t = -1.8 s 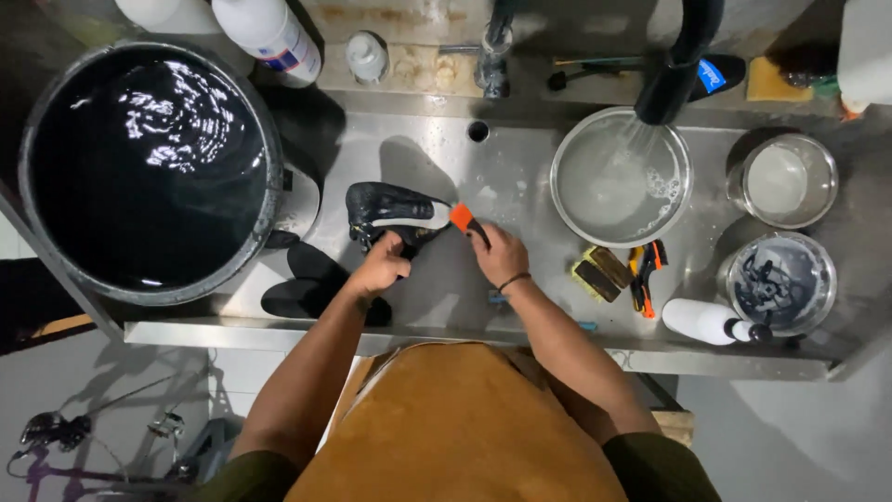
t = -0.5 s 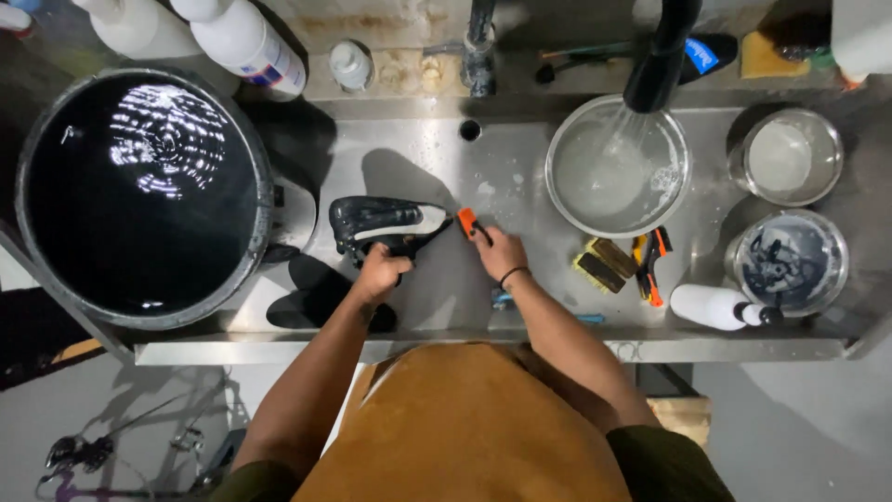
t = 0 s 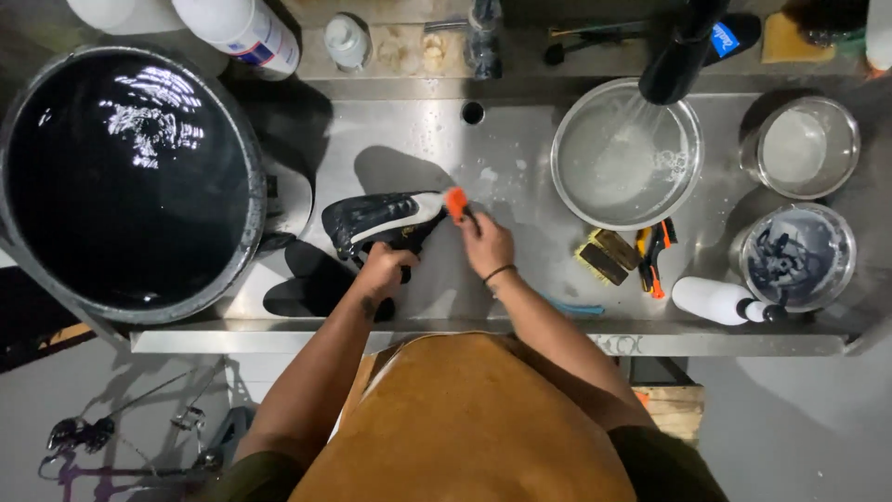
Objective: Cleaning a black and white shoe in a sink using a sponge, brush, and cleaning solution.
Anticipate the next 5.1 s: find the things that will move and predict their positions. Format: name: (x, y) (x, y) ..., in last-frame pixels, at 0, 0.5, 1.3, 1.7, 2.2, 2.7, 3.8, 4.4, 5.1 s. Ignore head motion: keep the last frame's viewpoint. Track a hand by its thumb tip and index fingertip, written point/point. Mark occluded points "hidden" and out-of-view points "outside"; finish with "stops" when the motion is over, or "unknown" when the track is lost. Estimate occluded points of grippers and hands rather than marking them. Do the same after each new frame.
black and white shoe: (381, 223) (375, 234) (401, 231) (412, 239) (399, 242) (403, 230) (399, 216) (406, 216) (407, 206)
orange and black brush: (461, 211) (420, 214) (556, 181) (459, 206) (443, 203) (429, 191) (459, 191) (425, 222) (437, 203)
left hand: (414, 263)/(418, 263) (417, 269)/(418, 266) (403, 234)/(411, 240) (415, 236)/(424, 233) (383, 234)/(402, 231) (381, 220)/(393, 218) (381, 205)/(381, 214) (402, 238)/(401, 222) (388, 224)/(398, 218)
right hand: (460, 225)/(465, 231) (439, 224)/(443, 223) (558, 190)/(563, 197) (475, 217)/(481, 219) (452, 210)/(464, 215) (440, 196)/(458, 205) (459, 197)/(475, 204) (441, 228)/(451, 228) (451, 202)/(465, 206)

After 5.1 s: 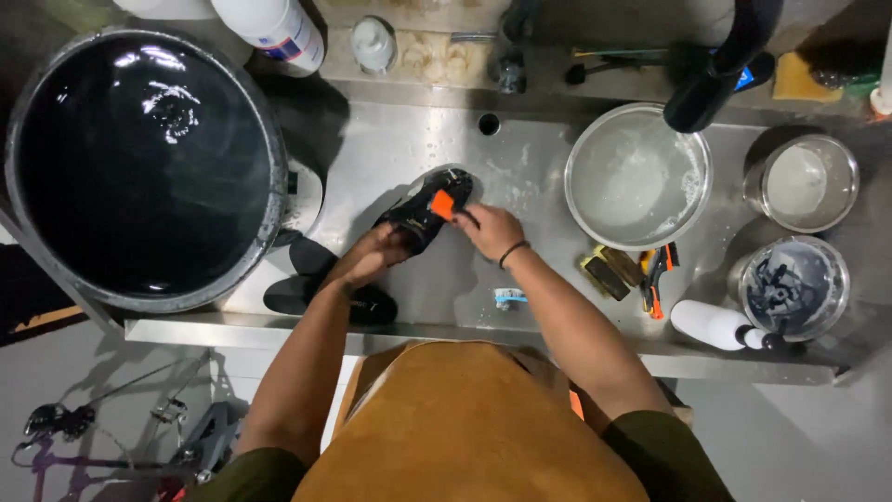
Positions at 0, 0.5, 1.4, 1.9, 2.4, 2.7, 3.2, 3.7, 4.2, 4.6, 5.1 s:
black and white shoe: (422, 211) (426, 219) (439, 225) (436, 235) (438, 232) (437, 235) (440, 225) (441, 228) (441, 231) (446, 223) (447, 214)
orange and black brush: (450, 209) (469, 245) (471, 236) (476, 228) (463, 201) (465, 199) (458, 210) (464, 268) (504, 254) (579, 179) (462, 243)
left hand: (402, 227)/(412, 222) (402, 221)/(415, 232) (432, 238)/(430, 228) (434, 244)/(438, 242) (436, 238)/(431, 234) (436, 244)/(425, 240) (434, 231)/(428, 236) (433, 230)/(431, 238) (431, 228)/(426, 243) (434, 235)/(439, 237) (449, 230)/(452, 235)
right hand: (464, 210)/(477, 214) (478, 247)/(483, 252) (474, 243)/(482, 251) (479, 237)/(483, 243) (467, 225)/(475, 234) (469, 217)/(481, 225) (465, 230)/(477, 241) (469, 270)/(486, 275) (520, 260)/(532, 263) (577, 195)/(578, 199) (469, 246)/(486, 253)

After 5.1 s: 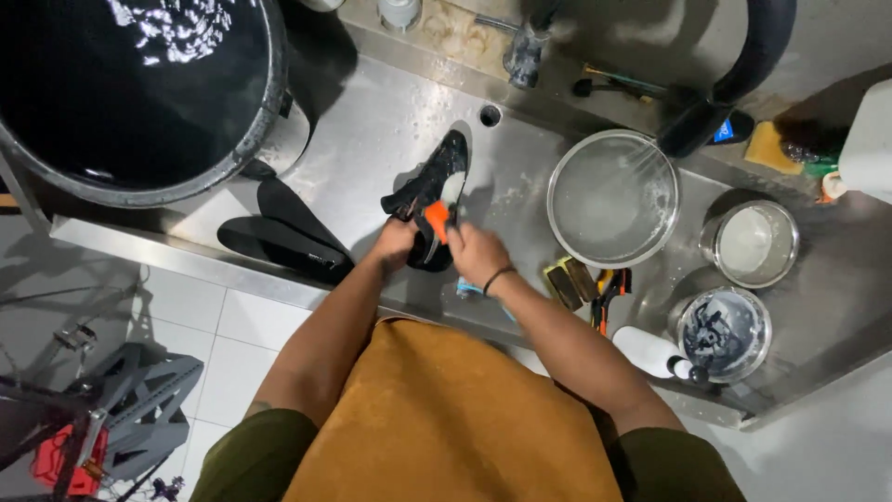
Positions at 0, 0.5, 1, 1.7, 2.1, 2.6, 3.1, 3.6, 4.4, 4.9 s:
black and white shoe: (433, 191) (438, 192) (431, 198) (434, 199) (436, 192) (432, 184) (428, 187) (432, 181) (449, 173) (447, 154)
orange and black brush: (442, 222) (455, 203) (468, 184) (466, 240) (462, 251) (596, 204) (451, 205) (452, 225) (602, 206) (481, 212)
left hand: (432, 206)/(433, 214) (434, 223)/(434, 229) (431, 225)/(430, 226) (427, 211)/(429, 220) (427, 203)/(434, 217) (414, 197)/(419, 212) (418, 198)/(420, 207) (420, 196)/(427, 215) (429, 167)/(444, 179) (449, 158)/(438, 155)
right hand: (448, 226)/(462, 238) (454, 221)/(468, 231) (467, 200)/(474, 217) (465, 247)/(474, 258) (461, 261)/(473, 273) (587, 218)/(591, 235) (452, 216)/(462, 230) (456, 236)/(460, 252) (593, 221)/(596, 240) (479, 238)/(492, 245)

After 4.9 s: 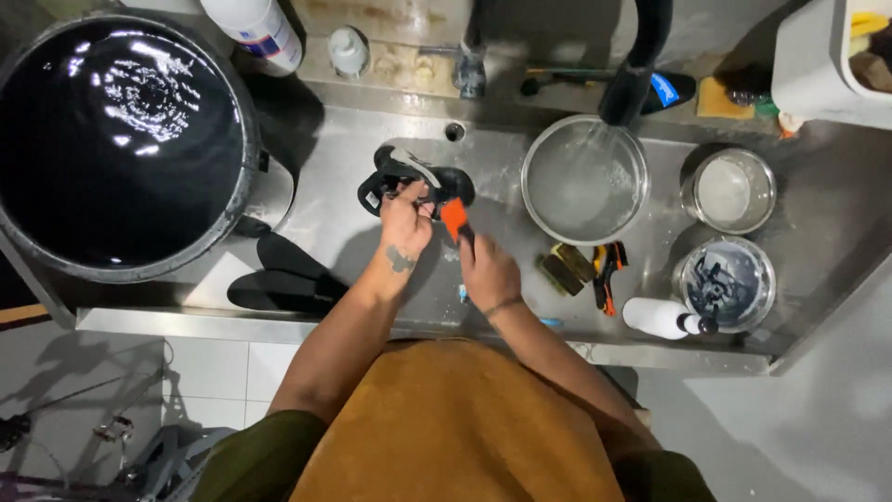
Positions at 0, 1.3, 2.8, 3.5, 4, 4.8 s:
black and white shoe: (417, 179) (437, 222) (430, 245) (440, 252) stops
orange and black brush: (459, 223) (476, 198) (459, 231) (444, 277) (483, 236) (447, 279)
left hand: (420, 181)/(409, 182) (409, 225)/(406, 220) (424, 223)/(420, 228) (428, 233)/(425, 240) (426, 232)/(425, 238) (431, 235)/(434, 236)
right hand: (463, 247)/(476, 251) (499, 181)/(516, 207) (480, 215)/(502, 246) (482, 242)/(498, 264) (503, 215)/(521, 242) (491, 235)/(503, 264)

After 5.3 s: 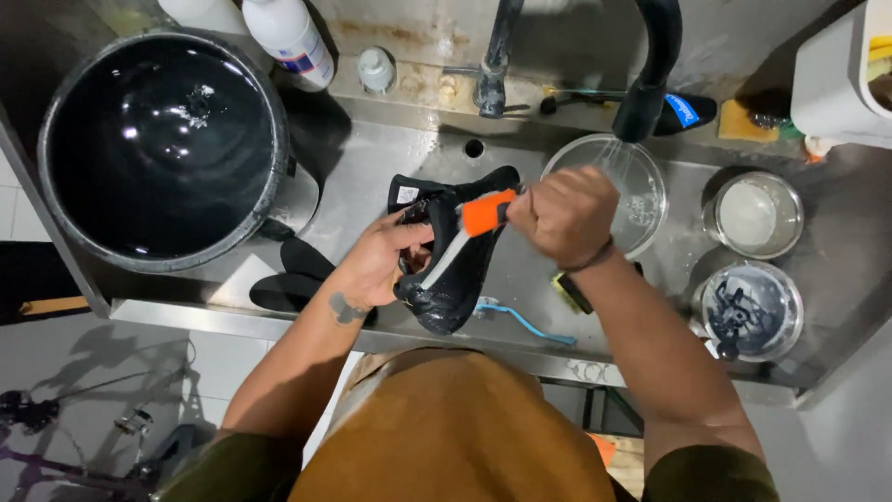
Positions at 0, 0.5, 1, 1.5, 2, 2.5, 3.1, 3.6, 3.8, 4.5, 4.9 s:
black and white shoe: (450, 248) (455, 248) (449, 254) (456, 242) (441, 248) (438, 224) (440, 204) (428, 216) (434, 215) (413, 203) (429, 168)
orange and black brush: (498, 211) (477, 248) (500, 210) (456, 272) (512, 185) (592, 187) (522, 146) (489, 210) (489, 205) (533, 290) (544, 309)
left hand: (445, 223)/(449, 222) (439, 233)/(444, 224) (437, 238)/(434, 236) (433, 234)/(432, 234) (406, 247)/(417, 219) (387, 259)/(394, 219) (401, 281)/(413, 217) (405, 298)/(398, 235) (407, 305)/(412, 253) (374, 292)/(384, 228) (403, 259)/(416, 231)
right hand: (517, 196)/(538, 224) (509, 206)/(529, 232) (529, 191)/(549, 222) (495, 224)/(515, 246) (540, 165)/(564, 194) (617, 200)/(616, 216) (522, 173)/(534, 177) (501, 218)/(512, 214) (498, 225)/(508, 222) (539, 297)/(548, 297) (550, 311)/(557, 313)

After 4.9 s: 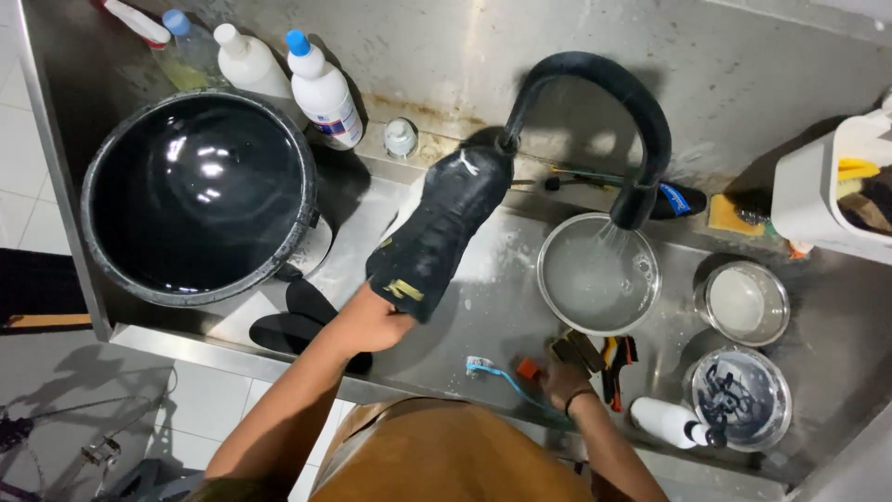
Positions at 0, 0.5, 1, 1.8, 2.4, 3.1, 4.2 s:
black and white shoe: (440, 227) (425, 261) (458, 249) (470, 247) (474, 257) (444, 240) (458, 247)
white spray bottle with black top: (670, 423) (670, 423) (670, 423) (670, 423) (670, 423) (669, 411) (496, 330)
left hand: (406, 309)/(422, 285) (424, 293)/(423, 297) (451, 283)/(450, 294) (468, 260)/(463, 268) (471, 260)/(467, 263) (440, 263)/(444, 256) (430, 259)/(433, 260)
right hand: (541, 375)/(548, 377) (545, 237)/(540, 244) (558, 245)/(559, 248) (609, 258)/(604, 266) (590, 258)/(578, 260) (672, 400)/(707, 379) (502, 293)/(525, 254)

